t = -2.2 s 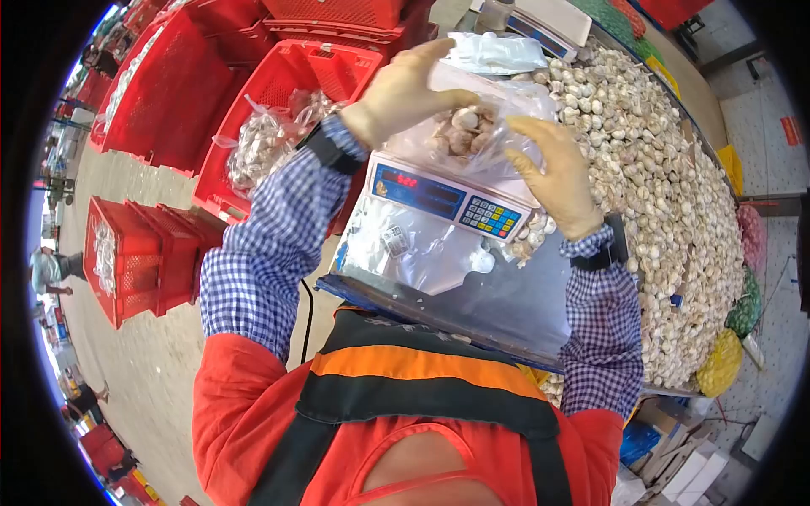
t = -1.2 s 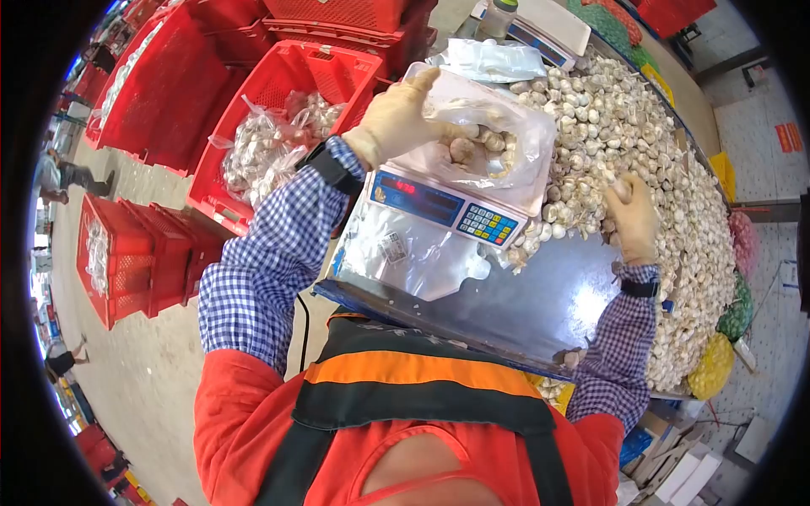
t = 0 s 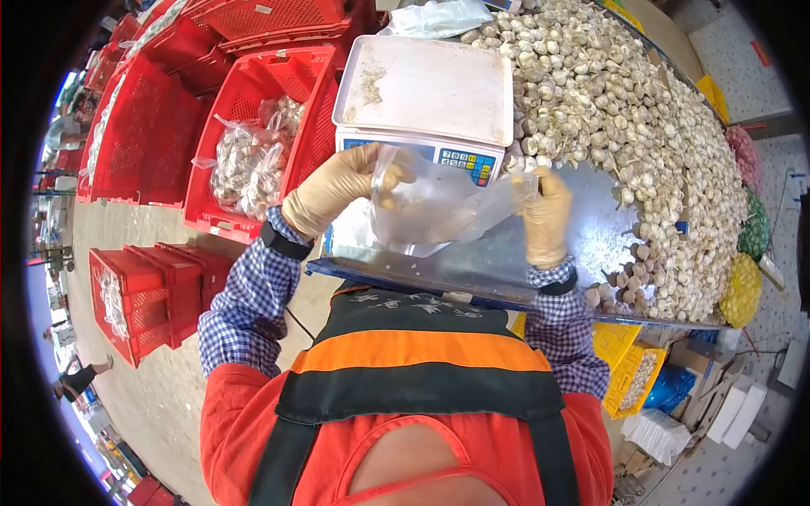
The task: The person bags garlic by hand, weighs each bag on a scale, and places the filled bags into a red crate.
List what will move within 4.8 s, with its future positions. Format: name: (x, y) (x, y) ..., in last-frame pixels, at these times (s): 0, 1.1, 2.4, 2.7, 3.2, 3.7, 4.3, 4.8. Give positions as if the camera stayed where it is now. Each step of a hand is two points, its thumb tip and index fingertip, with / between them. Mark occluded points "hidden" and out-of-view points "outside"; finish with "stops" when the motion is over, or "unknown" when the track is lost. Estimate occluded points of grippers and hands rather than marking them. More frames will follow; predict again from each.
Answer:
clear plastic garlic bag: (433, 205) (414, 223) hidden hidden hidden hidden hidden hidden
clear plastic garlic bag: hidden hidden (429, 225) (424, 225) (429, 227) (424, 220) (431, 225) (520, 209)
left hand: (398, 180)/(411, 156) (417, 218)/(432, 200) (419, 218)/(418, 210) (418, 196)/(412, 183) (414, 218)/(411, 207) (386, 211)/(385, 209) (416, 206)/(418, 181) (509, 225)/(515, 202)
right hand: (507, 185)/(516, 170) (445, 217)/(435, 190) (458, 218)/(460, 215) (457, 213)/(460, 214) (459, 212)/(465, 212) (465, 212)/(470, 211) (451, 207)/(450, 214) (547, 224)/(545, 232)

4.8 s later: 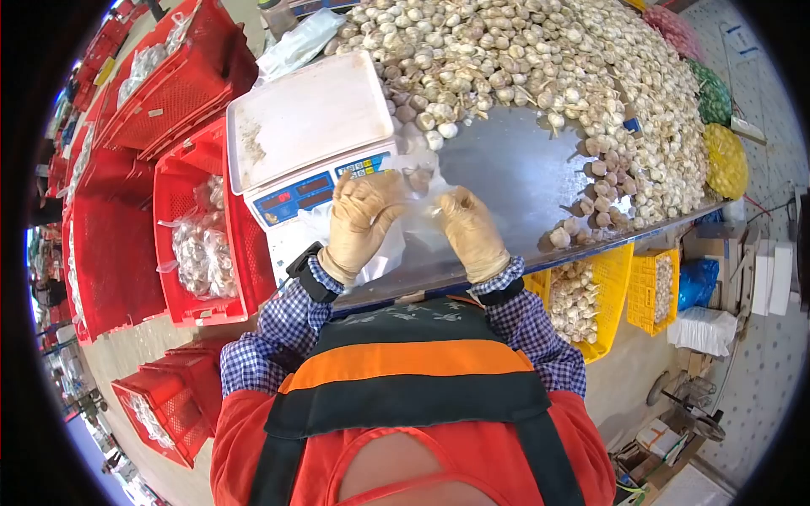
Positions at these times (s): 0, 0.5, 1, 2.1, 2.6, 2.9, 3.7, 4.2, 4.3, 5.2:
clear plastic garlic bag: (408, 196) (474, 176) (490, 210) (489, 194) (474, 200) (475, 111) (489, 96) (484, 86) (494, 96) (323, 101)
left hand: (406, 217)/(398, 193) (498, 190)/(486, 181) (505, 201)/(505, 153) (451, 199)/(447, 195) (439, 220)/(427, 212) (435, 91)/(445, 91) (460, 79)/(448, 60) (478, 69)/(479, 62) (472, 81)/(475, 79) (256, 102)/(263, 90)
right hand: (443, 198)/(447, 205) (498, 166)/(492, 167) (514, 185)/(523, 180) (528, 174)/(528, 170) (519, 195)/(517, 189) (514, 81)/(503, 81) (521, 98)/(514, 74) (498, 59)/(491, 62) (515, 88)/(507, 89) (395, 90)/(387, 90)

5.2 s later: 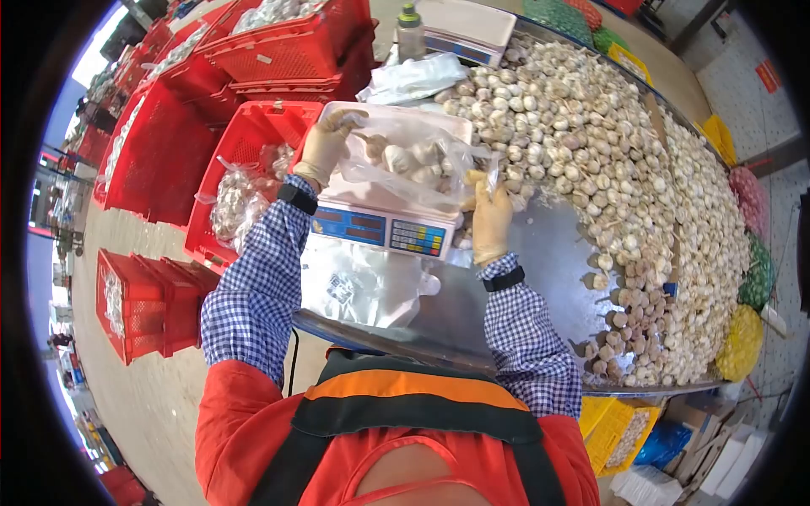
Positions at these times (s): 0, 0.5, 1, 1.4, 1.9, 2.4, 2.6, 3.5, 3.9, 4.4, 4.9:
clear plastic garlic bag: (411, 161) (373, 158) (379, 163) (368, 155) (384, 160) (325, 208) (322, 293) (337, 302) (370, 286) (344, 295) (292, 257)
left hand: (354, 124)/(365, 117) (353, 125)/(332, 87) (349, 157)/(343, 137) (334, 170)/(318, 136) (318, 155)/(319, 150) (227, 131)/(245, 124) (267, 194)/(273, 198) (352, 295)/(358, 286) (327, 225)/(338, 219) (353, 269)/(360, 267) (205, 198)/(225, 195)
right hand: (478, 183)/(471, 178) (435, 152)/(452, 109) (385, 160)/(380, 154) (419, 195)/(412, 156) (429, 149)/(414, 141) (489, 215)/(472, 202) (397, 266)/(437, 257) (356, 287)/(351, 272) (420, 313)/(409, 323) (369, 273)/(361, 267) (383, 300)/(378, 285)

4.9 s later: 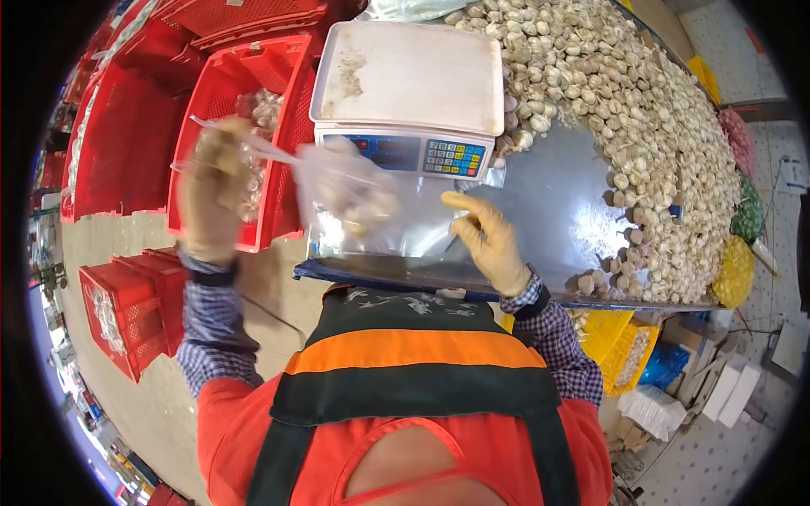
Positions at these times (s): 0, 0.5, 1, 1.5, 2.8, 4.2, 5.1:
clear plastic garlic bag: hidden (420, 220) (420, 218) (431, 218) (583, 225) (617, 216) (592, 234)
left hand: (210, 134)/(240, 124) (411, 202)/(409, 188) (397, 213)/(389, 204) (426, 228)/(420, 210) (599, 217)/(595, 211) (612, 222)/(612, 208) (592, 209)/(607, 209)
right hand: (455, 225)/(449, 209) (455, 207)/(459, 203) (456, 190)/(451, 208) (454, 204)/(446, 204) (609, 216)/(597, 217) (627, 230)/(630, 221) (609, 234)/(613, 235)

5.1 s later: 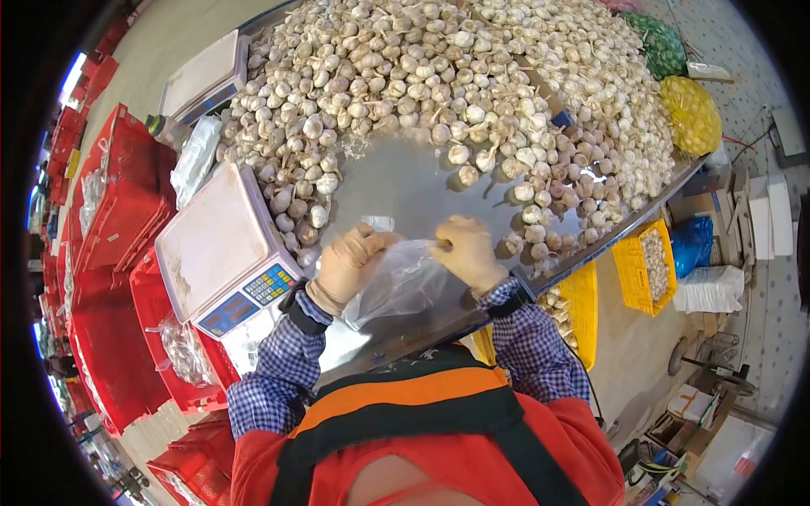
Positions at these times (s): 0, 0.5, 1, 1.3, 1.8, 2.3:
clear plastic garlic bag: (399, 276) (429, 236) (453, 130) (437, 130) (293, 206) (190, 264)
left hand: (375, 255)/(389, 243) (354, 225)/(363, 217) (430, 98)/(430, 88) (425, 112)/(429, 106) (243, 217)/(240, 209) (161, 283)/(169, 273)
right hand: (434, 250)/(443, 246) (479, 244)/(484, 230) (502, 107)/(496, 105) (463, 118)/(457, 109) (355, 143)/(340, 138) (208, 218)/(199, 211)

